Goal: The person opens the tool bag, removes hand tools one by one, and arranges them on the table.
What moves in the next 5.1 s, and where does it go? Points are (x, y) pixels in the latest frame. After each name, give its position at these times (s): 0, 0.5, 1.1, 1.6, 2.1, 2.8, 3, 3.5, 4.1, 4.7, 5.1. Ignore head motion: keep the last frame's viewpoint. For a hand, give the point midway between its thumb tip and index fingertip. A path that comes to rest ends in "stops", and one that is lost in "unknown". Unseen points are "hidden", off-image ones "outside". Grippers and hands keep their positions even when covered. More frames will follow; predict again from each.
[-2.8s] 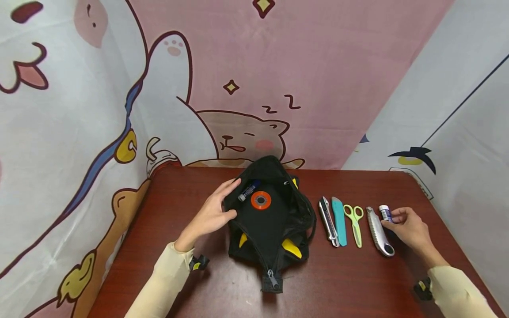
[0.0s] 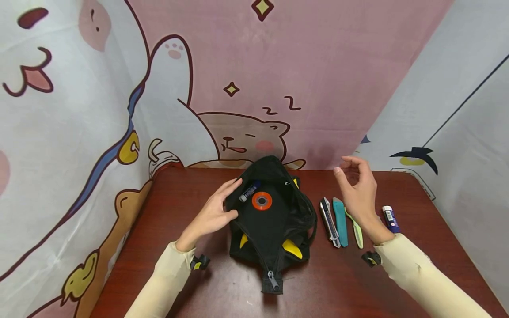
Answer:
orange tape roll: (262, 201) (262, 201) (262, 201) (262, 201) (260, 201) (261, 201) (260, 201) (260, 202) (259, 200) (263, 197) (271, 194)
right hand: (347, 164) (311, 156) (267, 175) (258, 191) (261, 197) (262, 199) (262, 200) (262, 201) (261, 199) (264, 198) (276, 194)

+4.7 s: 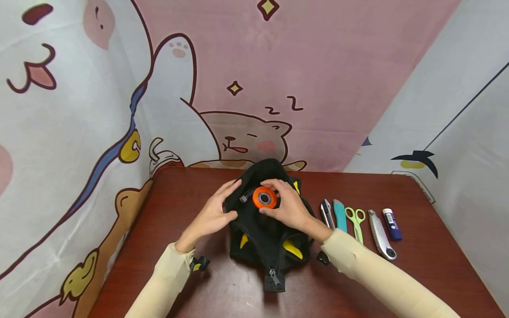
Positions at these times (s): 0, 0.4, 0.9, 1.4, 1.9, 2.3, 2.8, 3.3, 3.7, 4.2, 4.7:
orange tape roll: (265, 198) (274, 195) (311, 189) (368, 192) (404, 207) (411, 215) (411, 223) stops
right hand: (266, 198) (278, 194) (316, 190) (377, 190) (413, 205) (421, 212) (421, 217) (418, 219) (424, 212) (392, 177) (322, 164)

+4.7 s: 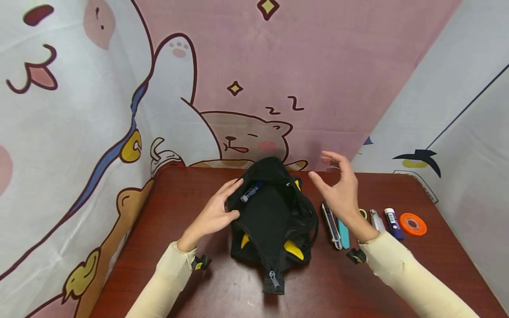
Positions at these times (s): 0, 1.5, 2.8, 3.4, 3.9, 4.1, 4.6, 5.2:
blue and white glue stick: (251, 192) (251, 192) (249, 193) (251, 194) (258, 197) (267, 193) (320, 185) (372, 198)
right hand: (322, 164) (259, 189) (256, 191) (256, 191) (263, 196) (273, 194) (328, 188) (381, 199)

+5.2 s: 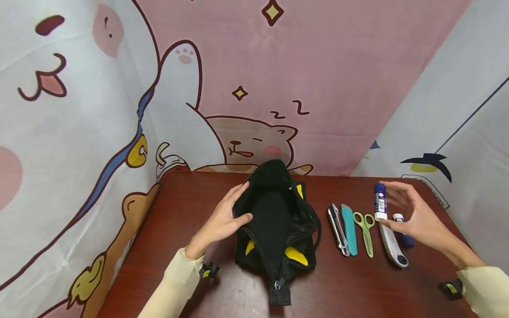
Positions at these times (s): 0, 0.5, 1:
blue and white glue stick: (380, 202) (434, 223) (449, 234)
right hand: (390, 204) (440, 220) (456, 230)

